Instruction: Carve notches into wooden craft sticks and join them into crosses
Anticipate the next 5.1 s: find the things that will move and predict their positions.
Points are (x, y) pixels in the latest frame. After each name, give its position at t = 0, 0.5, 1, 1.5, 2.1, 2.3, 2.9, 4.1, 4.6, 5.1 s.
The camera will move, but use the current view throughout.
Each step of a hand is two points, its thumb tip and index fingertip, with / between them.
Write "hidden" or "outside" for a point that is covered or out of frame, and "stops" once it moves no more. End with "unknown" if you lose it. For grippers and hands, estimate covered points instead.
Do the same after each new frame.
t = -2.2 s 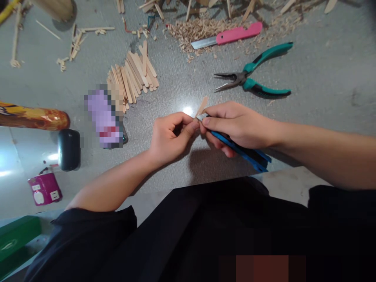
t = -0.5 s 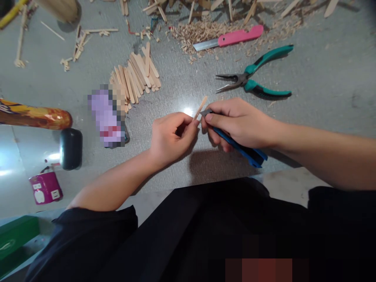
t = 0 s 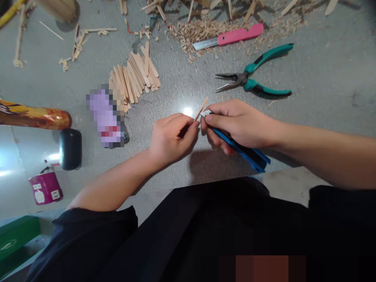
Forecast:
blue utility knife: (238, 146) (239, 146) (237, 143) (232, 137) (232, 136) (235, 142) (235, 142) (238, 146) (237, 148) (239, 143)
left hand: (202, 123)/(193, 134) (207, 122)/(194, 133) (208, 121)/(196, 132) (200, 112)/(194, 126) (193, 116)/(195, 127) (192, 118)/(193, 129) (195, 120)/(192, 131) (197, 117)/(195, 126) (200, 120)/(196, 129) (198, 113)/(195, 129)
right hand: (192, 119)/(205, 129) (192, 121)/(206, 130) (191, 118)/(205, 126) (192, 115)/(204, 123) (194, 112)/(206, 121) (196, 119)/(204, 126) (198, 120)/(206, 128) (194, 120)/(199, 125) stops

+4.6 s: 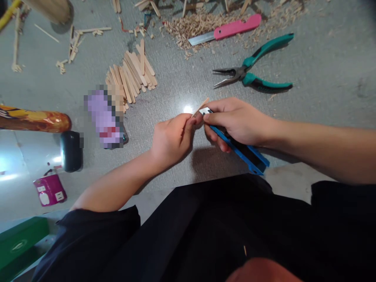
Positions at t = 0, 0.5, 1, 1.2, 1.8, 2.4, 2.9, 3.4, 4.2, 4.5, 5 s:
notched wooden craft stick: (196, 112) (197, 108) (196, 107) (197, 108) (195, 106) (189, 103) (187, 98) (178, 94) (175, 94) (175, 94) (170, 95)
blue utility knife: (237, 145) (238, 140) (238, 137) (238, 139) (237, 132) (225, 115) (220, 106) stops
green-handled needle-nose pliers: (245, 72) (245, 72) (245, 72) (245, 72) (245, 72) (245, 72) (245, 72) (251, 64) (202, 82) (206, 75) (199, 88)
left hand: (198, 118)/(195, 127) (195, 111)/(194, 127) (197, 111)/(196, 124) (199, 115)/(198, 126) (200, 110)/(198, 124) (195, 106)/(194, 121) (188, 104)/(191, 115) (181, 98)/(186, 110) (183, 97)/(183, 110) (182, 95)/(184, 109) (175, 96)/(182, 110)
right hand: (191, 120)/(200, 124) (187, 115)/(200, 124) (190, 114)/(202, 122) (191, 115)/(203, 123) (200, 105)/(204, 113) (202, 112)/(211, 105) (230, 77)/(225, 63) (250, 72)/(243, 61) (211, 92)/(217, 73) (218, 86)/(221, 71) (213, 96)/(215, 79)

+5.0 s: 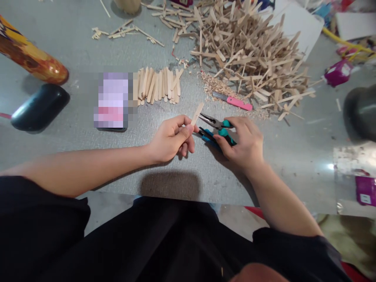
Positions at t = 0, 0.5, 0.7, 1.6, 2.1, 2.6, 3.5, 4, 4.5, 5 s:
notched wooden craft stick: (195, 118) (193, 126) (193, 126) (195, 130) (197, 140) (217, 124) (213, 118) (216, 127) (203, 114) (201, 116)
green-handled needle-nose pliers: (223, 128) (216, 134) (214, 135) (213, 139) (215, 144) (225, 138) (221, 140) (220, 142) (223, 137) (220, 135)
left hand: (204, 123)/(193, 132) (204, 128)/(195, 138) (203, 128)/(196, 138) (204, 131)/(200, 140) (204, 116)/(189, 129) (206, 121)/(192, 138) (204, 120)/(192, 139) (208, 129)/(192, 142) (195, 113)/(187, 132) (191, 118)/(185, 137)
right hand: (215, 133)/(220, 124) (210, 140)/(216, 129) (208, 142)/(214, 132) (208, 146)/(212, 138) (210, 150)/(210, 144) (218, 143)/(221, 135) (215, 145)/(217, 136) (215, 151)/(215, 138) (218, 142)/(222, 129) (212, 140)/(223, 124)

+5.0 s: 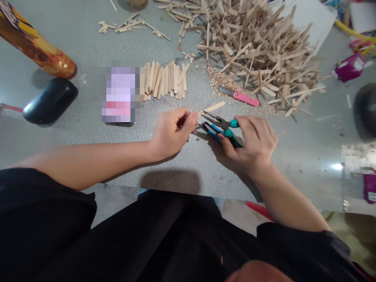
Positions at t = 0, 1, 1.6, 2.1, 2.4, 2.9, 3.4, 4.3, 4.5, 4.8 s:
notched wooden craft stick: (209, 110) (207, 104) (213, 107) (206, 101) (199, 102) (198, 104) (201, 126) (208, 113) (208, 118) (206, 123)
green-handled needle-nose pliers: (229, 128) (241, 119) (231, 127) (226, 130) (218, 131) (219, 132) (223, 141) (231, 133) (231, 135) (229, 136)
left hand: (199, 111)/(191, 131) (199, 107)/(190, 128) (215, 121)/(203, 138) (214, 118)/(204, 137) (211, 118)/(199, 136) (212, 122)/(197, 141) (211, 95)/(198, 113) (202, 96)/(189, 103) (200, 99)/(193, 105) (205, 105)/(193, 112)
right hand: (218, 135)/(230, 119) (228, 127)/(238, 113) (219, 135)/(227, 123) (215, 138)/(223, 127) (208, 137)/(215, 128) (210, 137)/(215, 127) (216, 150)/(217, 141) (224, 137)/(225, 132) (223, 141)/(223, 134) (221, 145)/(221, 138)

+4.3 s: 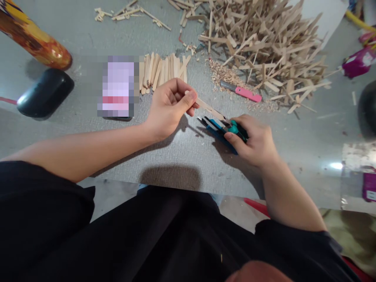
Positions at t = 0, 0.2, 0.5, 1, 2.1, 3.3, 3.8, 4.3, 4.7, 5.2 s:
notched wooden craft stick: (209, 108) (209, 113) (207, 119) (206, 121) (199, 128) (209, 98) (205, 108) (200, 108) (191, 96) (194, 96)
green-handled needle-nose pliers: (231, 128) (231, 131) (229, 132) (230, 129) (226, 137) (236, 120) (234, 117) (239, 114) stops
left hand: (203, 90)/(189, 98) (201, 93)/(193, 100) (206, 100)/(193, 107) (206, 109)/(193, 116) (212, 113)/(198, 119) (199, 103)/(187, 112) (196, 111)/(203, 112) (196, 110)/(195, 116) (194, 97)/(187, 109) (197, 99)/(186, 106)
right hand: (224, 134)/(226, 129) (223, 137)/(223, 130) (221, 142)/(221, 134) (219, 140)/(223, 118) (218, 148)/(217, 138) (226, 128)/(228, 115) (220, 120)/(225, 109) (187, 72)/(181, 77) (193, 60)/(189, 68) (196, 101)/(207, 112)

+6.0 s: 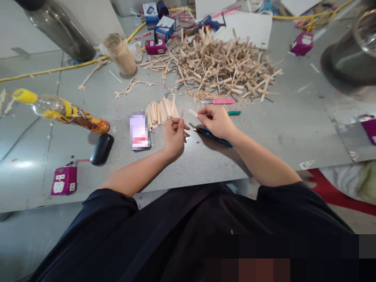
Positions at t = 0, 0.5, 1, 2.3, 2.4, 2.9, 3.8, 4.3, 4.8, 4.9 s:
notched wooden craft stick: (181, 119) (197, 134) (184, 120) (190, 120) stops
blue utility knife: (214, 137) (214, 137) (217, 138) (208, 126) (209, 126) (226, 103) (210, 123) (210, 125) (206, 130) (205, 129)
plain wooden craft stick: (195, 114) (171, 107) hidden hidden hidden hidden hidden hidden hidden hidden
left hand: (185, 119)/(181, 125) (196, 135)/(194, 138) (182, 117)/(184, 127) (191, 123)/(186, 132) (191, 123)/(186, 132) (190, 122)/(188, 131) (191, 122)/(188, 131) (187, 123)/(182, 138) stops
right hand: (193, 118)/(196, 120) (171, 109)/(168, 111) (213, 135)/(215, 131) (200, 131)/(205, 127) (200, 131)/(206, 127) (216, 110)/(225, 109) (202, 126)/(209, 124) (199, 128)/(207, 126) stops

